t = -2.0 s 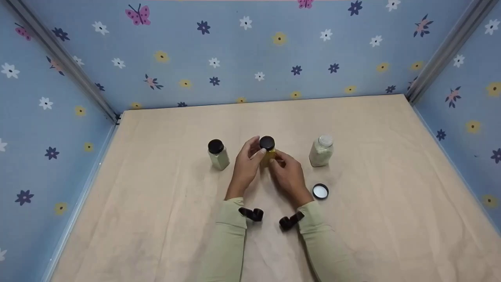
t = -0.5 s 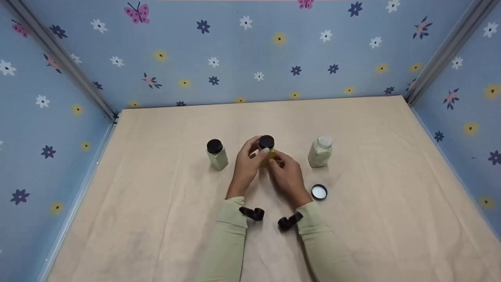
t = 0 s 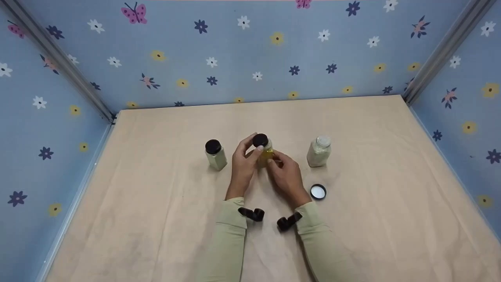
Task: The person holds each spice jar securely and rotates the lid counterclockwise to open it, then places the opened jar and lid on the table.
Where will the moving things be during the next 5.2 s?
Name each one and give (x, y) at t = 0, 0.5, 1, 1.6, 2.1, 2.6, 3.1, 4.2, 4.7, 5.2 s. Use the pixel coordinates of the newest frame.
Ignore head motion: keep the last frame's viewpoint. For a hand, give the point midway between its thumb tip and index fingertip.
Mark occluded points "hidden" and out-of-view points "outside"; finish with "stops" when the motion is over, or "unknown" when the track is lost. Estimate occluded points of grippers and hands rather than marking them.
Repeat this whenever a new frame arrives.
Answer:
black screw lid with white liner: (261, 140) (256, 141) (252, 143) (248, 147) (246, 154) (246, 160) (254, 169) (263, 177) (263, 179) (268, 184)
left hand: (253, 136) (249, 138) (246, 141) (241, 146) (239, 151) (240, 156) (249, 163) (261, 171) (260, 174) (262, 176)

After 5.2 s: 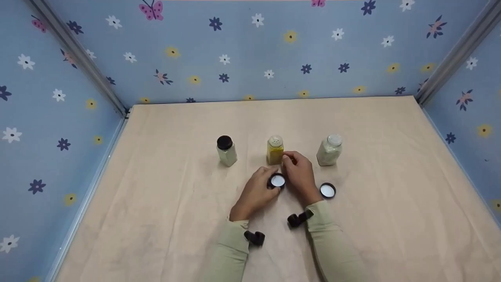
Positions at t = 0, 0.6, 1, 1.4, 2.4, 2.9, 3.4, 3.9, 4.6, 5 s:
black screw lid with white liner: (277, 181) (283, 184) (285, 186) stops
left hand: (272, 173) (278, 179) (280, 181) (282, 183) (230, 161) (224, 164) (221, 160) (217, 152) stops

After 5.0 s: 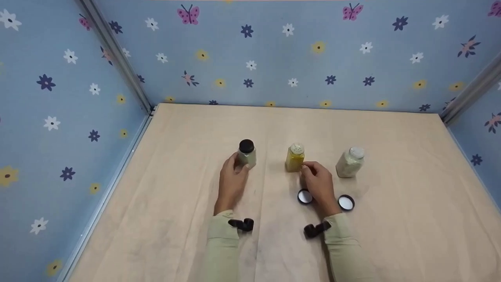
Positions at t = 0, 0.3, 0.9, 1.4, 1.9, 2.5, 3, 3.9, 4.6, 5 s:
right hand: (297, 162) (297, 162) (299, 163) (300, 163) (292, 162) (274, 159) (259, 156) (248, 143) stops

